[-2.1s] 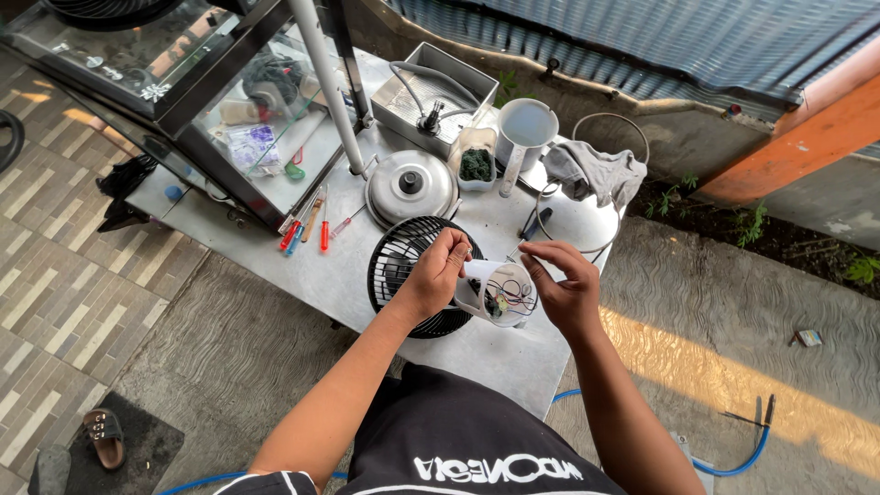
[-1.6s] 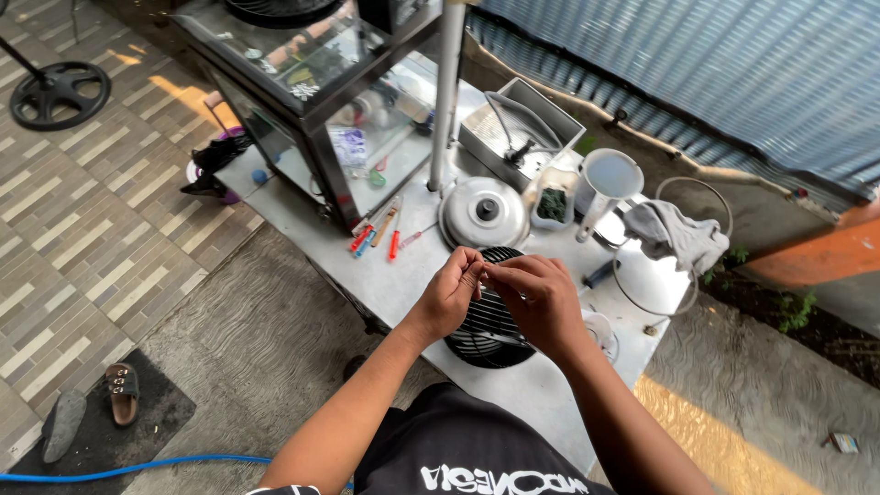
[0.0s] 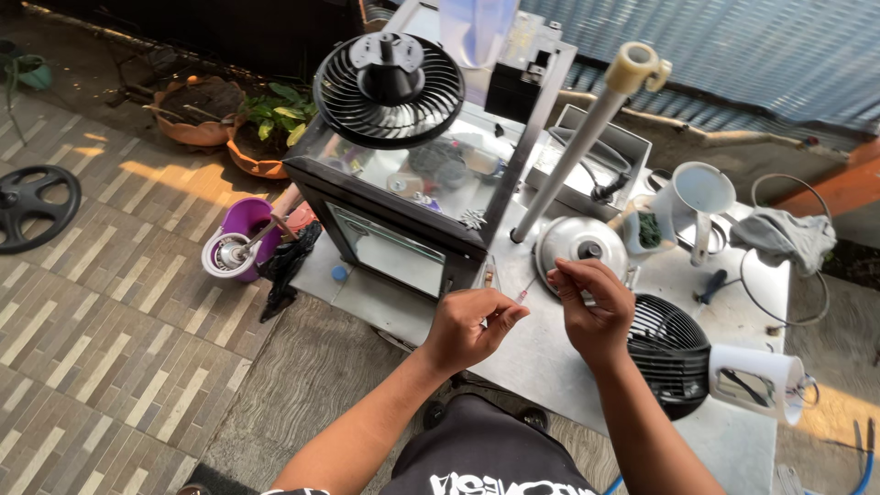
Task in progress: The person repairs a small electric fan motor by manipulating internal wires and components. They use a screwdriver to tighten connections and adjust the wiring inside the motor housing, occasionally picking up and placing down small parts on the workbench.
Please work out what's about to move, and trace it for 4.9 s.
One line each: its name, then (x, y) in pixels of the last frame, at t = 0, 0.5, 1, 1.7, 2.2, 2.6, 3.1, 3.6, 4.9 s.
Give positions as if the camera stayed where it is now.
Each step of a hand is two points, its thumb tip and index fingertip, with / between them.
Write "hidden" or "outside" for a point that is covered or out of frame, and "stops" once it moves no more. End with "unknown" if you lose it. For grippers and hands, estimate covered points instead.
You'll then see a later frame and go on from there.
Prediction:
small fan with black grille and white housing: (694, 364) (694, 364) (694, 364) (719, 378) (732, 376) (732, 373) (713, 362) (713, 360) (678, 353)
black plastic mounting plate: hidden hidden hidden (748, 390) (749, 386) (744, 381) (723, 364) (725, 362) (764, 337)
small green circuit board with wires: hidden hidden hidden (751, 387) (769, 369) (740, 372) (741, 340) (771, 333) (736, 315)
left hand: (527, 313)/(516, 312) (622, 335)/(642, 313) (772, 435)/(751, 343) (735, 403)/(739, 344) (731, 401)/(743, 339) (730, 397)/(739, 335) (724, 384)/(717, 320) (727, 382)/(714, 318) (707, 370)/(673, 310)
right hand: (555, 275)/(558, 262) (718, 338)/(727, 329) (813, 359)/(803, 349) (750, 376)/(737, 350) (787, 380)/(780, 355) (749, 381)/(754, 369) (767, 348)/(759, 351) (786, 396)/(772, 367) (777, 351)/(781, 341)

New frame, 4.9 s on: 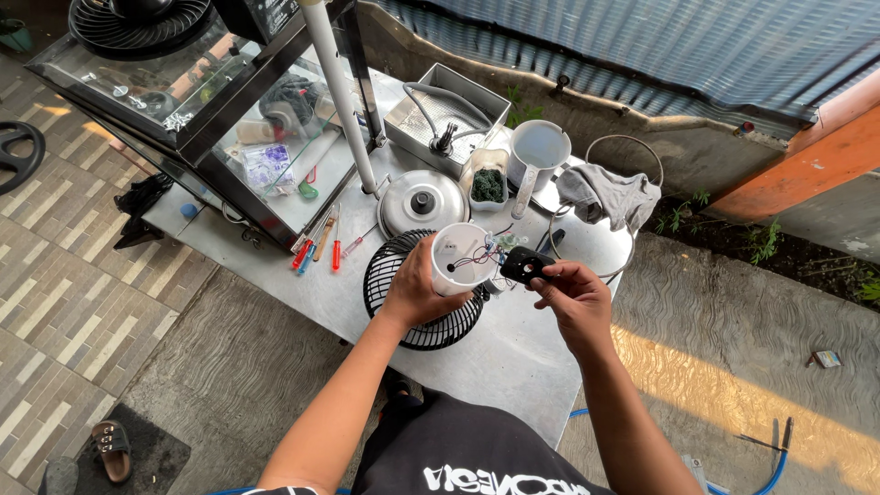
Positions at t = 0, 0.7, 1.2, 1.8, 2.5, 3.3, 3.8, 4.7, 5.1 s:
small fan with black grille and white housing: (440, 278) (458, 266) (484, 272) (479, 286) stops
black plastic mounting plate: (524, 265) (520, 275) (522, 269) (477, 270) (387, 240) (266, 108) (180, 65) stops
small green circuit board with wires: (506, 245) (511, 200) (533, 217) (567, 244) stops
left hand: (473, 298)/(442, 235) (462, 264)/(448, 225) (477, 283)/(465, 255) (463, 283)/(462, 253) (367, 253)/(370, 235) (204, 172)/(195, 161) (175, 148)/(171, 137) (314, 191)/(311, 190) (450, 265)/(447, 220)
right hand: (539, 282)/(545, 272) (528, 288)/(533, 285) (534, 284)/(537, 280) (496, 289)/(494, 259) (415, 251)/(412, 230) (293, 126)/(297, 114) (234, 84)/(211, 73) (369, 184)/(366, 175) (533, 238)/(533, 230)

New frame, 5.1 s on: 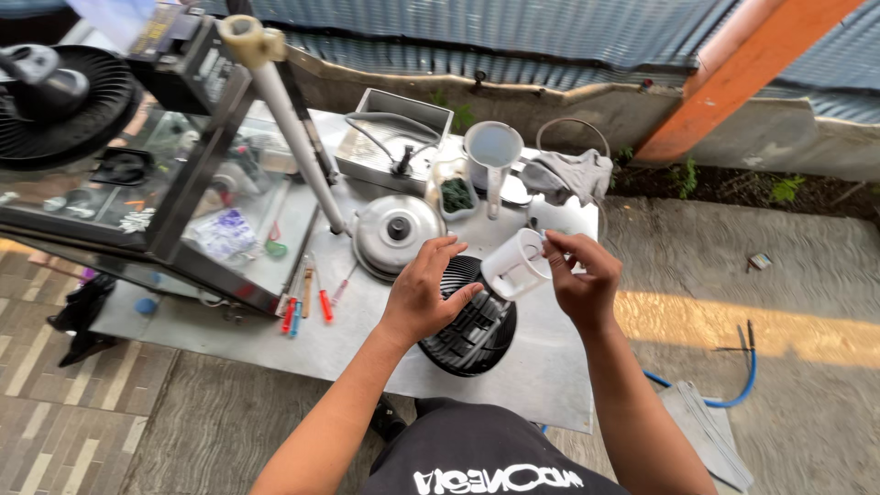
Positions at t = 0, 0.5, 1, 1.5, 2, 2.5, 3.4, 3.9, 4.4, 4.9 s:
small fan with black grille and white housing: (484, 300) (484, 300) (505, 293) (499, 291) (493, 289) (472, 302) stops
dark-handled screwdriver: hidden (544, 230) (544, 230) (567, 276) (564, 277) (558, 283) (622, 320) stops
small green circuit board with wires: (572, 237) (572, 237) (573, 240) (567, 235) (557, 231) (516, 236) (518, 252) (526, 251) (524, 257) (529, 268)
left hand: (478, 288)/(461, 247) (530, 307)/(501, 250) (517, 308)/(500, 255) (511, 305)/(490, 253) (507, 306)/(481, 253) (484, 315)/(450, 268) (503, 326)/(458, 276) (515, 322)/(464, 264) (513, 315)/(467, 269) (512, 315)/(468, 267)
right hand: (547, 242)/(546, 235) (559, 278)/(552, 273) (532, 273)/(525, 252) (548, 280)/(546, 280) (548, 280)/(548, 277) (532, 284)/(536, 277) (519, 295)/(517, 244) (518, 302)/(505, 251) (516, 288)/(502, 250) (527, 280)/(523, 271)

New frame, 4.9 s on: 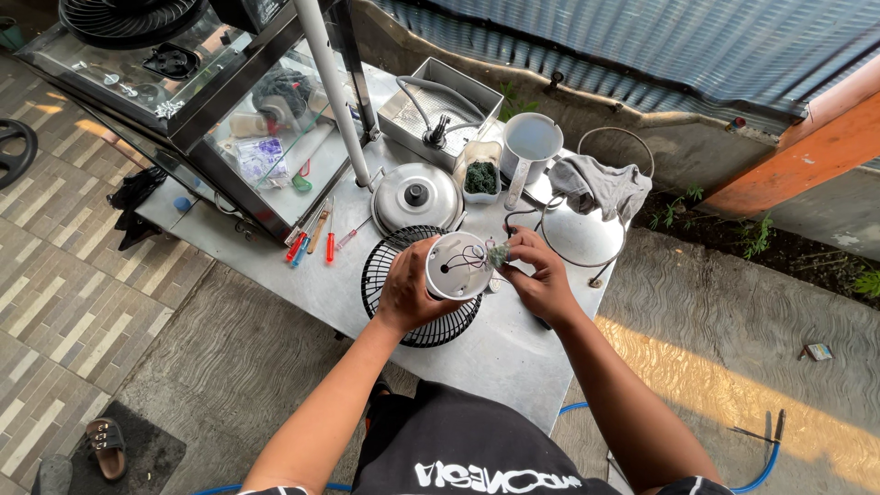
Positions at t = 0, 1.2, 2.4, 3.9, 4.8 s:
small fan with black grille and white housing: (437, 279) (443, 281) (459, 287) (461, 293) (462, 297)
dark-handled screwdriver: (545, 322) (545, 322) (599, 240) (531, 275) (522, 283)
small green circuit board with wires: (498, 256) (503, 284) (520, 305) (524, 315) (520, 322)
left hand: (472, 299)/(439, 239) (471, 305)/(443, 245) (485, 315)/(462, 251) (477, 322)/(470, 259) (480, 323)/(470, 265)
right hand: (499, 270)/(497, 259) (533, 263)/(524, 255) (596, 245)/(604, 236) (516, 269)/(529, 260) (501, 264)/(515, 268)

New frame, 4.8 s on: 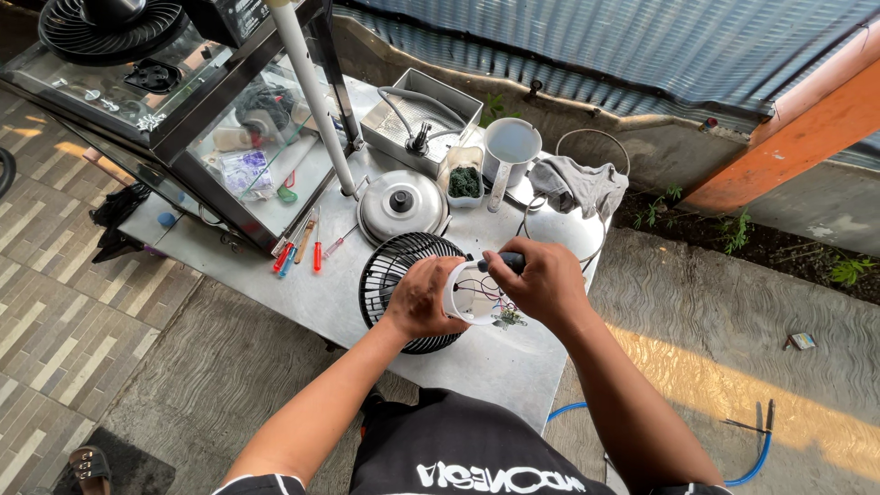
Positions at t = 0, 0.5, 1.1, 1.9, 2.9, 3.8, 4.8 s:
small fan with black grille and white housing: (451, 294) (438, 286) (439, 279) (421, 271) (424, 285) (408, 282) (412, 281)
dark-handled screwdriver: (500, 263) (473, 256) (468, 244) (428, 224) (421, 223) (384, 203) (408, 207)
small green circuit board with wires: (509, 316) (490, 308) hidden hidden (461, 288) (441, 290) (442, 293)
left hand: (470, 319)/(457, 262) (464, 314)/(440, 253) (466, 307)/(440, 247) (455, 295)/(421, 234) (457, 302)/(425, 243) (433, 304)/(417, 238) (436, 309)/(419, 238)
right hand: (486, 257)/(500, 262) (459, 271)/(476, 237) (460, 247)/(471, 235) (429, 240)/(427, 213) (418, 240)/(412, 205) (405, 218)/(383, 182) (439, 211)/(424, 184)

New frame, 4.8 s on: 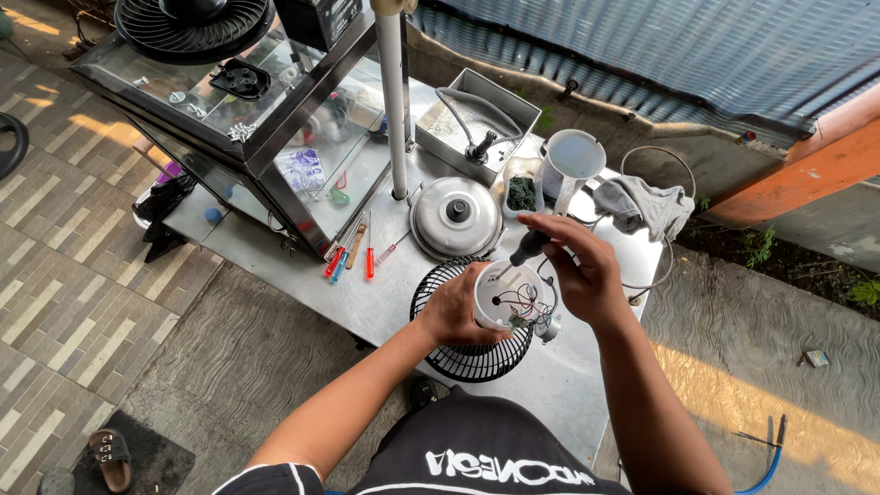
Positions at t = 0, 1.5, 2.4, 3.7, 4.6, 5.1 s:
dark-handled screwdriver: (525, 249) (532, 259) (534, 265) (527, 254) (534, 247) (539, 252)
right hand: (541, 247)/(532, 221) (552, 259)/(540, 238) (529, 267)/(541, 246) (530, 257)/(537, 230) (520, 262)/(541, 215) (514, 263)/(539, 210)

